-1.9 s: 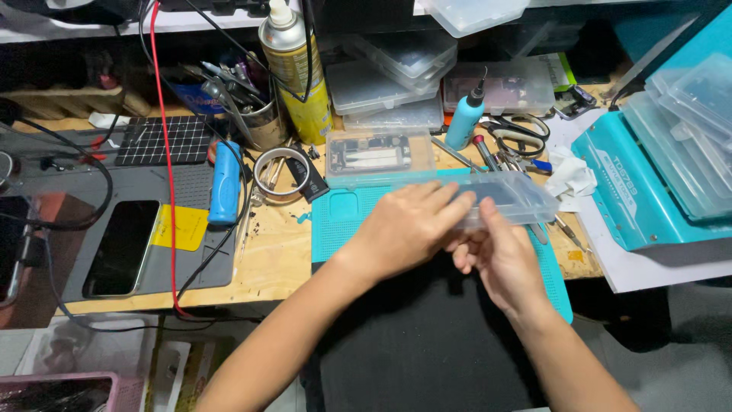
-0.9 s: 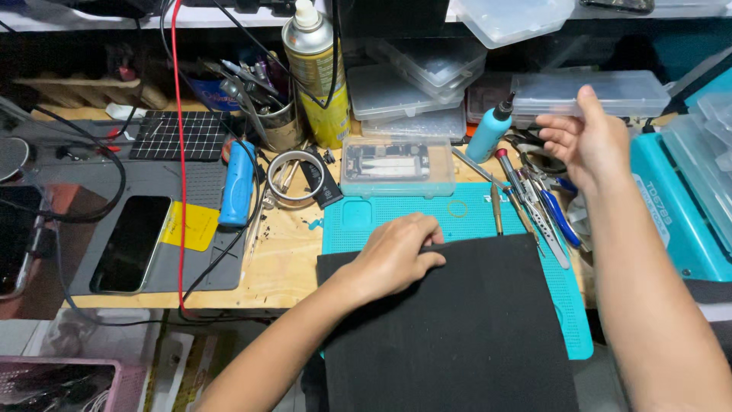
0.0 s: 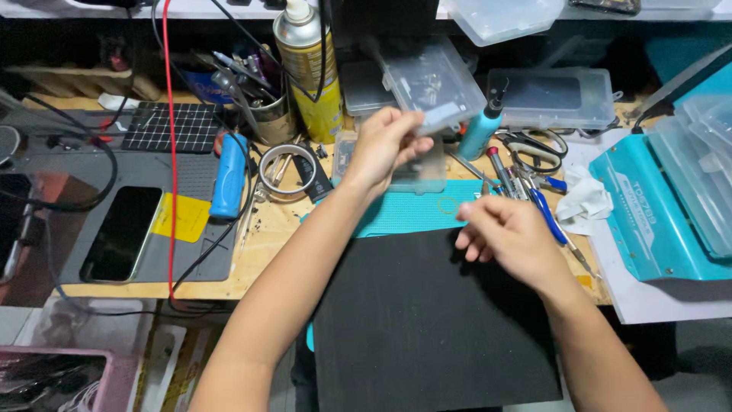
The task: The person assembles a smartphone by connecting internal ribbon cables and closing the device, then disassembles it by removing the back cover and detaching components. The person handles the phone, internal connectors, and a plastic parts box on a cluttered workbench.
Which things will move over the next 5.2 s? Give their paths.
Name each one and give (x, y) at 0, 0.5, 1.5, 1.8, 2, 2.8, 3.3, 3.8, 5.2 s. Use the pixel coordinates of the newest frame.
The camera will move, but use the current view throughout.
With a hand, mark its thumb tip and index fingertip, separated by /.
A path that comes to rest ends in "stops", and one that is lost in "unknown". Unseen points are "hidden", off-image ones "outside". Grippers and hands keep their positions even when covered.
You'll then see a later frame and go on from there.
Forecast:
clear plastic box with black phone frame and small parts: (431, 85) (420, 178) (413, 217) (425, 210) (455, 205) (504, 227) (445, 159) (391, 86) (391, 86)
clear plastic box with white phone back cover: hidden (426, 59) (426, 59) (426, 59) (426, 59) (411, 79) (355, 203) (363, 236) (419, 248)
left hand: (419, 110)/(412, 122) (394, 242)/(390, 239) (384, 236)/(383, 242) (380, 220)/(385, 204) (392, 151)/(403, 149) (389, 123)/(401, 91) (315, 250)/(316, 228) (317, 276)/(319, 266) (399, 296)/(382, 205)
right hand: (467, 206)/(459, 223) (465, 220)/(452, 216) (471, 262)/(454, 246) (481, 248)/(464, 241) (512, 244)/(493, 239) (571, 256)/(543, 247) (514, 180)/(491, 189) (454, 139)/(437, 146) (424, 296)/(425, 275)

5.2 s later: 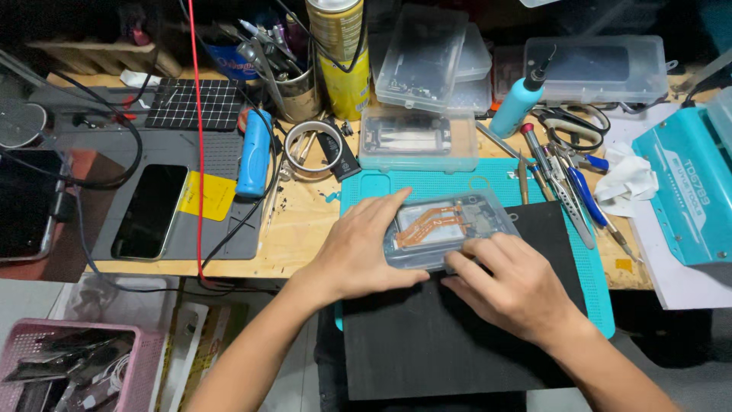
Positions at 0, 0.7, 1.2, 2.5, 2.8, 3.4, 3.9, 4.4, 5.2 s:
clear plastic box with white phone back cover: (446, 230) (446, 238) (437, 224) (436, 220) (437, 217) (439, 233) (442, 253) stops
opened smartphone with orange ribbon cables: (444, 225) (438, 235) (438, 235) (439, 235) (440, 235) (434, 196) (437, 186) (444, 187) (449, 187)
left hand: (423, 278)/(406, 186) (405, 252)/(400, 201) (387, 160)/(368, 129) (426, 271)/(416, 227) (429, 269)/(417, 224) (410, 206)/(410, 195) (414, 190)/(431, 184) (422, 195)/(436, 186) (424, 201)/(439, 185)
right hand: (449, 279)/(451, 257) (462, 250)/(465, 230) (507, 233)/(507, 211) (508, 250)/(506, 234) (506, 249)/(505, 232) (500, 247)/(499, 228) (488, 228)/(478, 216) (485, 225)/(467, 227) (489, 226)/(471, 230)

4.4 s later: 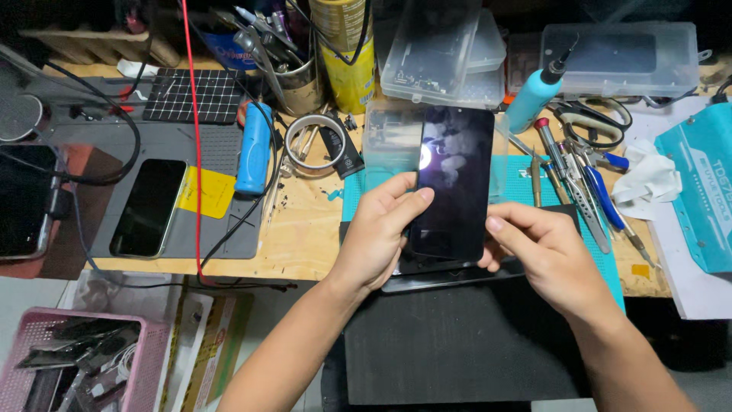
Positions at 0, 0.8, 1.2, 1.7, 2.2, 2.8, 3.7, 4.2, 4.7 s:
opened smartphone with orange ribbon cables: (452, 184) (456, 185) (422, 158) (403, 154) (410, 154) (444, 154) (397, 191) stops
left hand: (428, 192)/(443, 183) (430, 199)/(446, 182) (389, 174)/(410, 159) (371, 168)/(389, 149) (382, 166)/(393, 156) (418, 166)/(441, 146) (393, 165)/(412, 192) (387, 169)/(404, 198) (390, 167)/(412, 198)
right hand: (493, 223)/(474, 225) (497, 225)/(479, 228) (530, 215)/(507, 208) (545, 215)/(524, 205) (483, 233)/(461, 217) (470, 239)/(448, 210) (433, 260)/(429, 239) (417, 267)/(422, 240) (459, 234)/(436, 239)

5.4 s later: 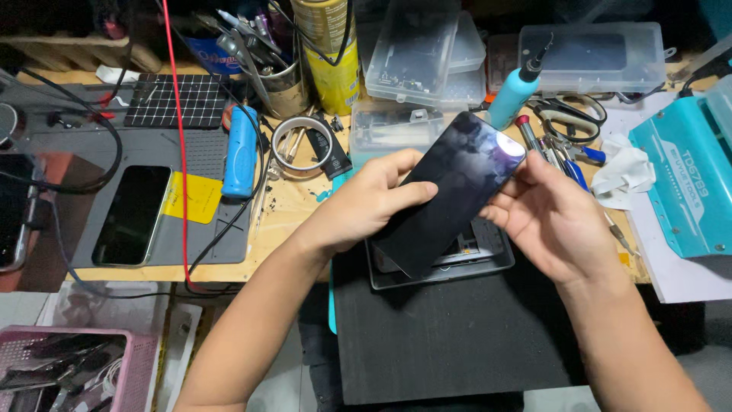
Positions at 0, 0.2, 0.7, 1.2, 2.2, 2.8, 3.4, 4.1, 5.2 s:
opened smartphone with orange ribbon cables: (448, 195) (447, 189) (443, 195) (445, 206) (452, 209) (447, 216) (445, 213) (447, 221) (453, 225)
left hand: (434, 191)/(446, 181) (434, 187)/(443, 168) (432, 219)/(449, 188) (446, 231)/(435, 176) (452, 214)/(448, 183) (446, 204)/(440, 187) (437, 192)/(439, 169) (447, 207)/(448, 183) (457, 217)/(455, 190)
right hand: (537, 157)/(501, 161) (529, 163)/(497, 165) (540, 160)/(481, 163) (493, 196)/(485, 139) (488, 186)/(501, 134) (472, 198)/(474, 189) (476, 184)/(486, 190) (466, 189)/(482, 148) (488, 178)/(495, 166)

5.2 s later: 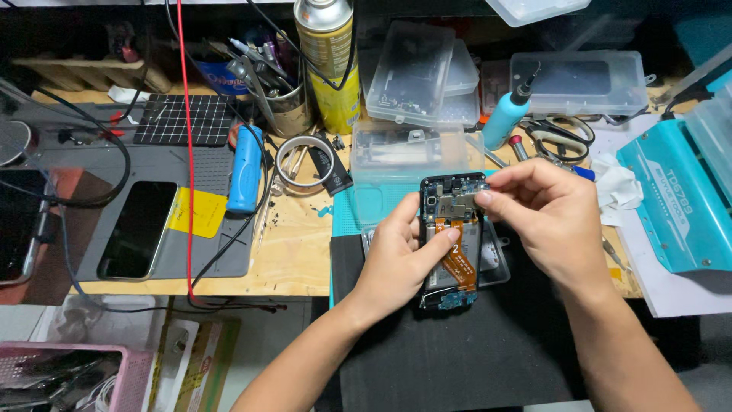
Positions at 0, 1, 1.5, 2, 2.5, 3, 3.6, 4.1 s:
opened smartphone with orange ribbon cables: (451, 240) (442, 245) (441, 251) (437, 246) (436, 256) (431, 243) stops
left hand: (454, 233)/(452, 207) (430, 217)/(442, 207) (432, 220)/(439, 209) (429, 217)/(437, 205) (434, 220)/(442, 213) (423, 205)/(431, 202) (432, 216)/(434, 211) (431, 219)/(433, 212)
right hand: (484, 195)/(490, 184) (476, 192)/(480, 185) (473, 198)/(478, 188) (474, 212)/(477, 205) (464, 215)/(477, 178) (470, 216)/(458, 199) (460, 226)/(448, 207) (456, 228)/(447, 211)

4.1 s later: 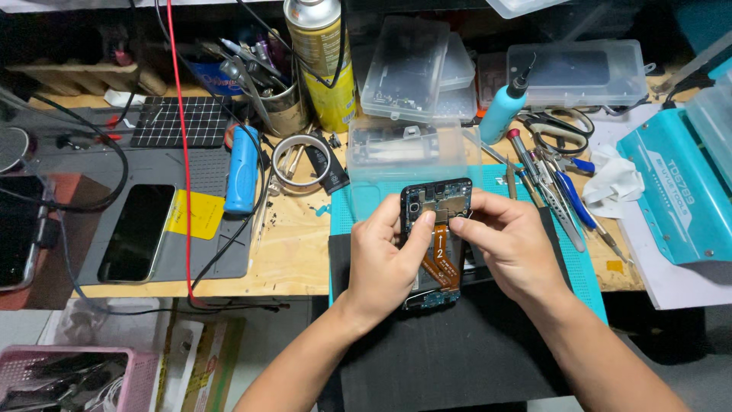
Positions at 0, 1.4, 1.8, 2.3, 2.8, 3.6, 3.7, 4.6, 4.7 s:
right hand: (455, 224)/(447, 207) (475, 211)/(461, 206) (472, 215)/(463, 209) (471, 218)/(464, 211) (465, 205)/(457, 199) (469, 210)/(462, 203) (469, 210)/(462, 203) (482, 211)/(458, 205) (481, 212)/(457, 205)

